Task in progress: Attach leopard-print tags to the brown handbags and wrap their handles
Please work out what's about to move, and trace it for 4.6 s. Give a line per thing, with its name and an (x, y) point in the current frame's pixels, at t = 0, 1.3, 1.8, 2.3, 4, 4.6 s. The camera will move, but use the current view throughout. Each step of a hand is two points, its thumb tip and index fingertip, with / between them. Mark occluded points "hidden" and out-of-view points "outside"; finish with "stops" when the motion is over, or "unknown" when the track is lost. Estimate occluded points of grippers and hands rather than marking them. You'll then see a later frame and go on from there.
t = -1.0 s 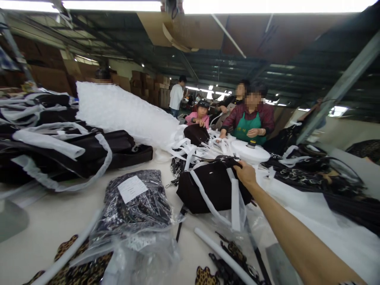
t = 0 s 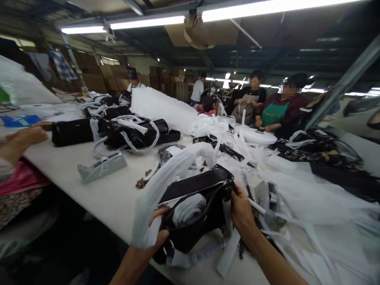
dark brown handbag with wrapped handles: (195, 215) (184, 233) (180, 229) hidden (211, 239) outside
rolled strap in white wrap: (189, 211) hidden hidden hidden (204, 227) hidden
white foam tube: (255, 205) (255, 205) (222, 183) (230, 172) hidden hidden
right hand: (227, 187)/(229, 181) (298, 245)/(295, 245) (234, 192)/(227, 184) (245, 178)/(242, 172) (268, 250)/(269, 260) unknown

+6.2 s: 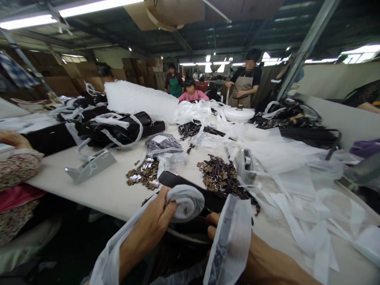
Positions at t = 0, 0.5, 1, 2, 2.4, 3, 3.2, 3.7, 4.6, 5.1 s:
dark brown handbag with wrapped handles: (190, 230) (190, 227) (197, 213) (192, 194) (190, 192) (189, 193) (187, 193) (185, 207) (185, 194) (180, 197)
leopard-print tag with metal ring: hidden hidden hidden hidden hidden hidden hidden hidden (241, 172) (201, 181)
rolled strap in white wrap: (185, 203) (198, 220) (199, 212) hidden hidden hidden hidden hidden hidden hidden
left hand: (175, 197)/(177, 200) (188, 220)/(197, 211) (186, 218)/(193, 213) (173, 165)/(175, 166) (160, 122)/(172, 127) (159, 188)/(155, 186) (161, 180)/(155, 178) (158, 185)/(155, 181) (218, 219)/(225, 208) (196, 173)/(203, 174)
right hand: (213, 246)/(207, 244) (219, 261)/(215, 257) (225, 219)/(214, 207) (216, 180)/(215, 163) (219, 175)/(222, 166) (220, 187)/(220, 188) (220, 182)/(220, 183) (219, 199)/(220, 203) (237, 163)/(236, 168) (219, 190)/(216, 193)

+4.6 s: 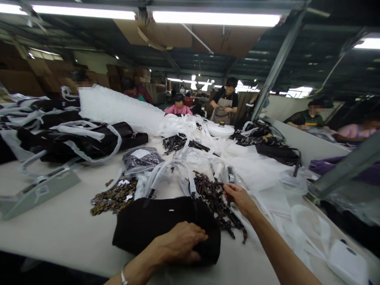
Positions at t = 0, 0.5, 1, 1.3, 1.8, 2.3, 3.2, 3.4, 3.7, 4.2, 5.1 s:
dark brown handbag with wrapped handles: (166, 230) (162, 238) stops
leopard-print tag with metal ring: (227, 194) (186, 210) (180, 215) (182, 213) (184, 223) (185, 227) (183, 234) (183, 239) (195, 236) (195, 234) (185, 231)
left hand: (205, 260)/(213, 241) (181, 201)/(188, 201) (177, 203)/(182, 199) (179, 201)/(186, 198) (175, 212)/(175, 201) (178, 219)/(181, 230) (181, 223)/(179, 233) (183, 224)/(182, 233) (198, 226)/(202, 231) (195, 227)/(199, 230) (188, 220)/(184, 211)
right hand: (223, 184)/(221, 189) (206, 222)/(203, 225) (191, 220)/(188, 216) (179, 227)/(179, 227) (189, 216)/(190, 216) (191, 217)/(191, 216) (193, 220)/(191, 217) (188, 230)/(185, 219) (193, 225)/(191, 223) (199, 213)/(199, 216) (185, 217)/(182, 213)

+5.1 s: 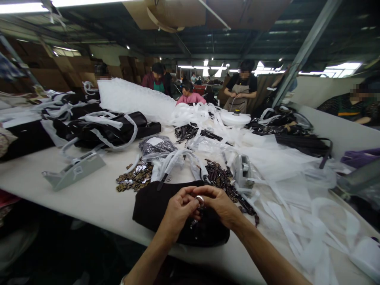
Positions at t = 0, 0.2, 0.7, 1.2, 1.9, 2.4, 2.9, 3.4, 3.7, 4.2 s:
leopard-print tag with metal ring: (199, 209) (195, 204) (199, 210) (207, 202) (212, 193) (209, 193) (208, 193) (207, 192) (205, 191) (202, 190)
left hand: (202, 200)/(198, 192) (196, 196)/(191, 197) (198, 198)/(196, 201) (201, 190)/(201, 195) (209, 179)/(205, 179) (208, 178)/(202, 181) (207, 178)/(201, 182) (206, 179)/(200, 182) (206, 179)/(200, 182) (202, 178)/(197, 181)
right hand: (199, 197)/(196, 194) (197, 202)/(195, 198) (201, 202)/(198, 201) (210, 190)/(211, 197) (213, 180)/(214, 184) (210, 181)/(211, 184) (209, 180)/(210, 184) (208, 178)/(208, 183) (208, 178)/(207, 182) (205, 177)/(205, 180)

